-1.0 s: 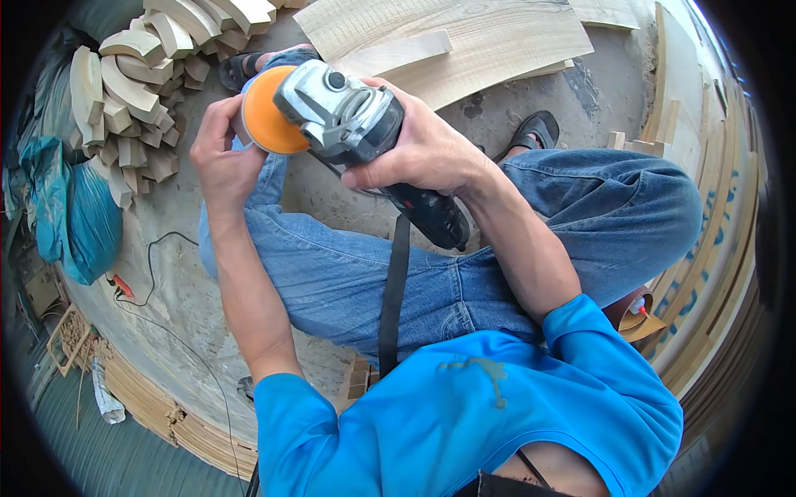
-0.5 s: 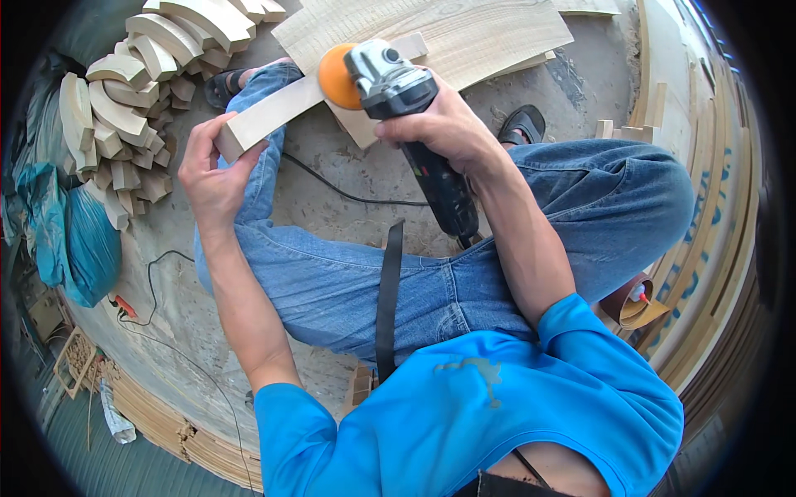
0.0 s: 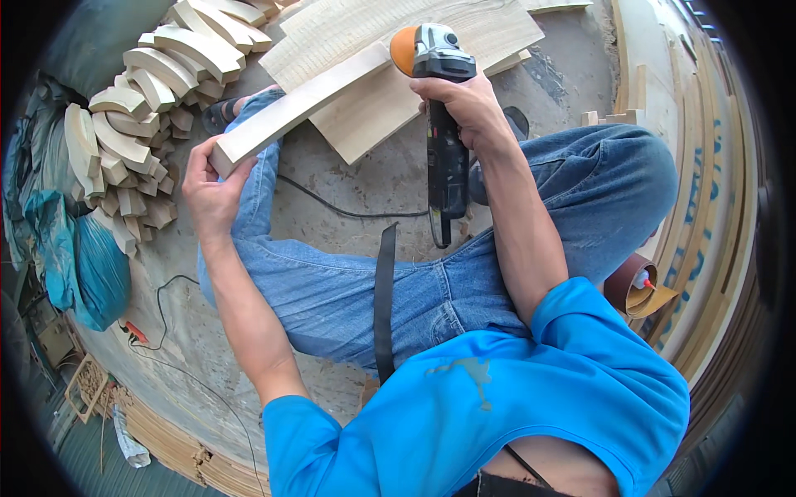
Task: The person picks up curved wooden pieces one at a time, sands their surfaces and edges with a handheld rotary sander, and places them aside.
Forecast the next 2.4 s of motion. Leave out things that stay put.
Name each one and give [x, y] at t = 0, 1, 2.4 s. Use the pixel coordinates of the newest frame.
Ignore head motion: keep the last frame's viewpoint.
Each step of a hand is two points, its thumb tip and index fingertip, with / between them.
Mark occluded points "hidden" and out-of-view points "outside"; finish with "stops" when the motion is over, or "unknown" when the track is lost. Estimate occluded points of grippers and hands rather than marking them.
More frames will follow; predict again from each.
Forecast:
handheld rotary sander with orange disc: [445, 122] [680, 191] [675, 165]
curved pale wooden piece: [317, 93] [359, 92] [350, 75]
left hand: [256, 157]/[231, 135] [307, 156]/[298, 126] [289, 125]/[285, 124]
right hand: [414, 87]/[431, 72] [737, 208]/[728, 169] [716, 178]/[707, 139]

